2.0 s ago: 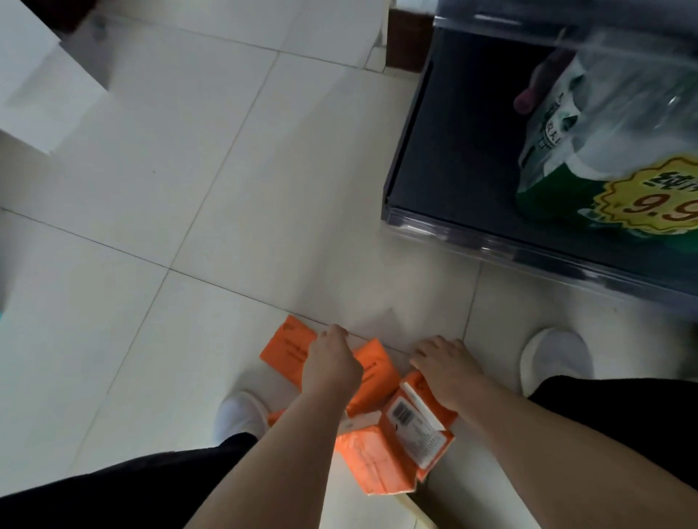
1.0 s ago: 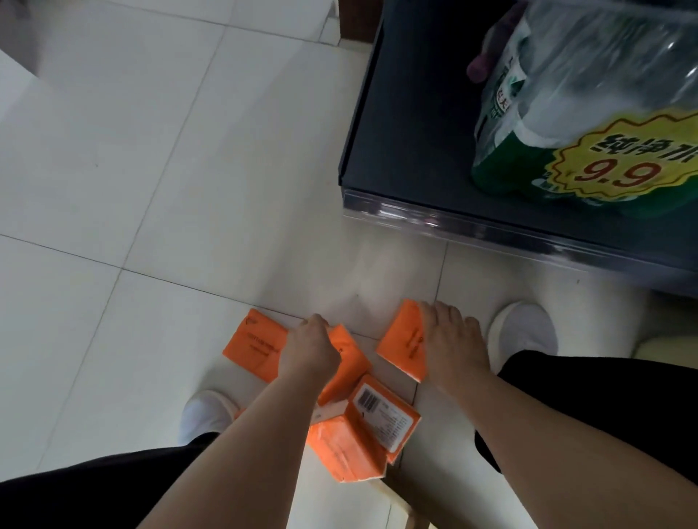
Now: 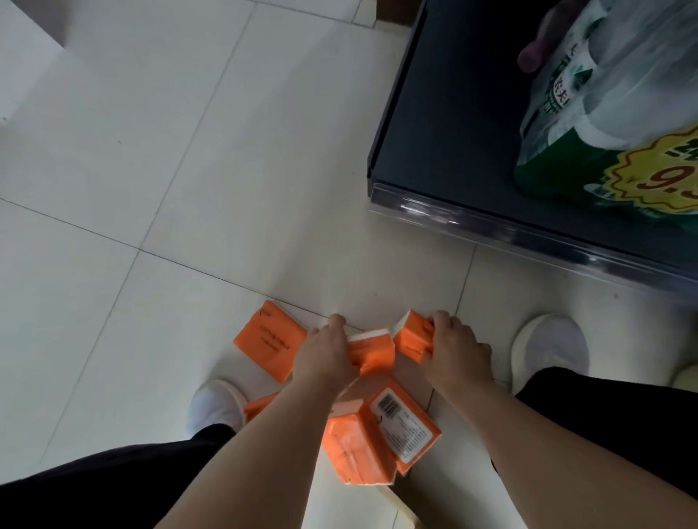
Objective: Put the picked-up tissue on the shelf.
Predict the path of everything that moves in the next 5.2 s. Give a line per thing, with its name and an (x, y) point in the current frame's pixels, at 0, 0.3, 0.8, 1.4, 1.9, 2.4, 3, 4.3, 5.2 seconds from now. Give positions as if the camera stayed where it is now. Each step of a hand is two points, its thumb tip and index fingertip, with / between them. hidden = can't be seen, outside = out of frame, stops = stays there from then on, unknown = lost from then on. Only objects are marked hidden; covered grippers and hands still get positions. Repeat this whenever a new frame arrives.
orange tissue pack: (418, 337) (427, 332) (423, 335) (432, 320) hidden hidden hidden outside hidden
orange tissue pack: (369, 352) (354, 347) (354, 347) (344, 304) (245, 39) hidden outside outside outside
left hand: (354, 354)/(344, 322) (349, 338)/(325, 359) (347, 339)/(334, 317) (323, 321)/(314, 296) unknown
right hand: (428, 341)/(433, 320) (434, 342)/(450, 321) (434, 341)/(442, 318) (447, 339)/(444, 300) unknown

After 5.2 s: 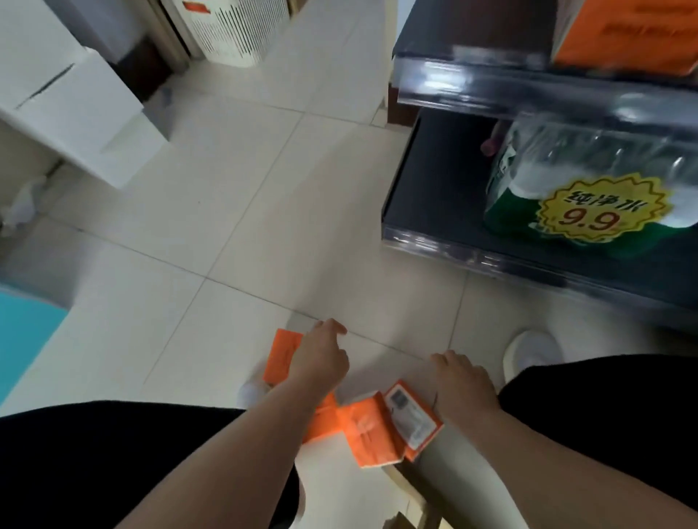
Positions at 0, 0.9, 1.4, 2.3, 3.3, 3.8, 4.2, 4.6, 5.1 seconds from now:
orange tissue pack: (411, 418) (406, 383) (390, 362) (390, 363) (582, 140) outside outside outside outside
orange tissue pack: (370, 431) (366, 385) (355, 367) (350, 356) (360, 59) outside outside outside outside
left hand: (335, 349)/(343, 327) (349, 363)/(347, 352) (344, 351)/(337, 345) (343, 350)/(336, 337) (330, 128)/(311, 76) outside outside outside outside
right hand: (439, 378)/(430, 367) (405, 394)/(429, 386) (409, 367)/(414, 361) (397, 364)/(409, 346) (580, 163)/(606, 54) outside outside outside outside

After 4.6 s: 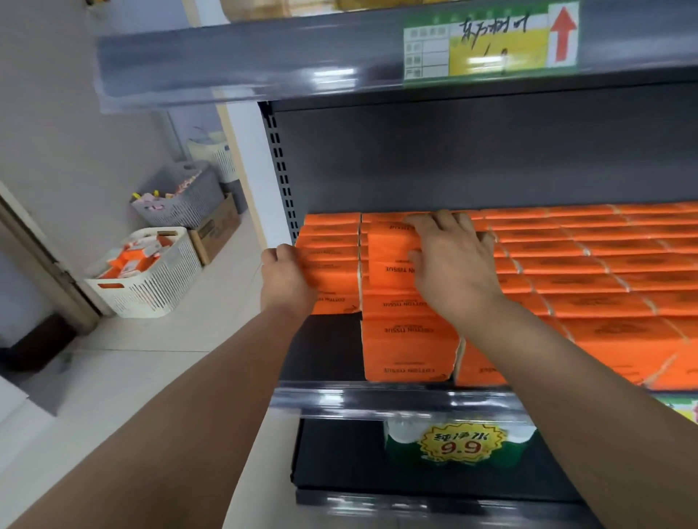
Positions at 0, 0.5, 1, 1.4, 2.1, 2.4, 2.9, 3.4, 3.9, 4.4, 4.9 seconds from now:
orange tissue pack: (396, 257) (307, 294) (320, 304) (329, 294) stops
orange tissue pack: (330, 288) (320, 265) stops
left hand: (300, 282)/(297, 255) (209, 333)/(201, 287) (246, 340)/(236, 305) (156, 476)/(161, 430) outside outside outside outside outside outside outside
right hand: (422, 249)/(408, 210) (316, 293)/(297, 263) (338, 317)/(317, 264) (232, 431)/(203, 401) outside outside outside outside outside outside outside

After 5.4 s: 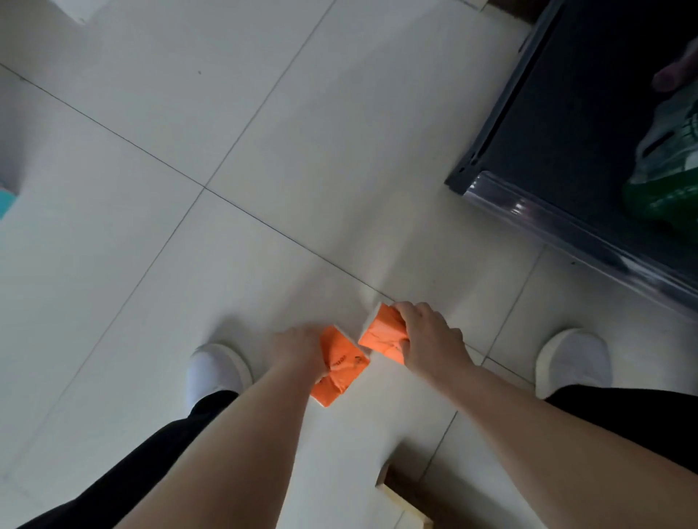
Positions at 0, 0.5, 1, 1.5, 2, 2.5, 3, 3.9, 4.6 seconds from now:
orange tissue pack: (337, 364) (370, 315) hidden hidden hidden hidden hidden hidden hidden
orange tissue pack: (387, 333) (449, 330) hidden hidden hidden hidden hidden hidden hidden
left hand: (323, 362)/(313, 334) (357, 309)/(343, 271) unknown
right hand: (403, 336)/(395, 305) (468, 335)/(459, 298) unknown

